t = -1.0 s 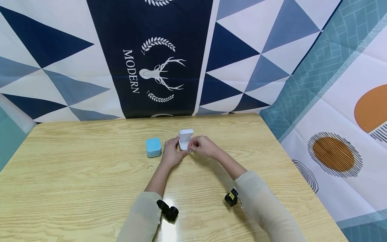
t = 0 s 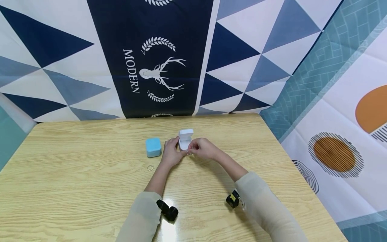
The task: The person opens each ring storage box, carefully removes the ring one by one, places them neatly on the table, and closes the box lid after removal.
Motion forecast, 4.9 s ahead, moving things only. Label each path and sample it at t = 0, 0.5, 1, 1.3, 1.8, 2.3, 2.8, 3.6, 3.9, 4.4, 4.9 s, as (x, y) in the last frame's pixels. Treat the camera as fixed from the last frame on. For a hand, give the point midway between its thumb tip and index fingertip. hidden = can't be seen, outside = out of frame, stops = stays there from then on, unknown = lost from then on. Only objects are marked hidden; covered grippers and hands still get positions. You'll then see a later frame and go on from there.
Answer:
right hand: (195, 152) (193, 154) (193, 156) (194, 156) (194, 157) (194, 158) (195, 158) (197, 153) (201, 144) (203, 135) (201, 130)

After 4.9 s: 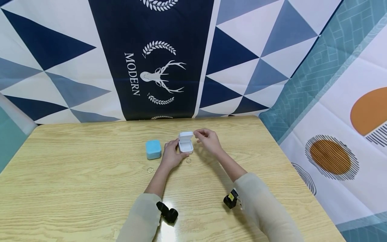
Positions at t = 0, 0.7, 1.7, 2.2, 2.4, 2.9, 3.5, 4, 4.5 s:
right hand: (200, 131) (197, 129) (192, 132) (192, 134) (192, 135) stops

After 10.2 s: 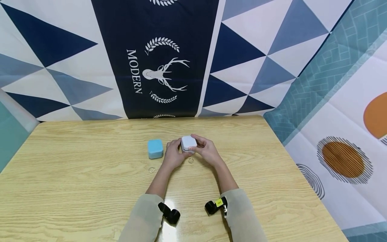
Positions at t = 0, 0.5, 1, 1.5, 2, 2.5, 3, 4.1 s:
left hand: (193, 145) (193, 145) (193, 145) (193, 145) (194, 145) (192, 145) (191, 145) (182, 153)
right hand: (196, 141) (196, 141) (196, 142) (197, 142) (197, 140) (204, 136) (206, 136) (210, 136)

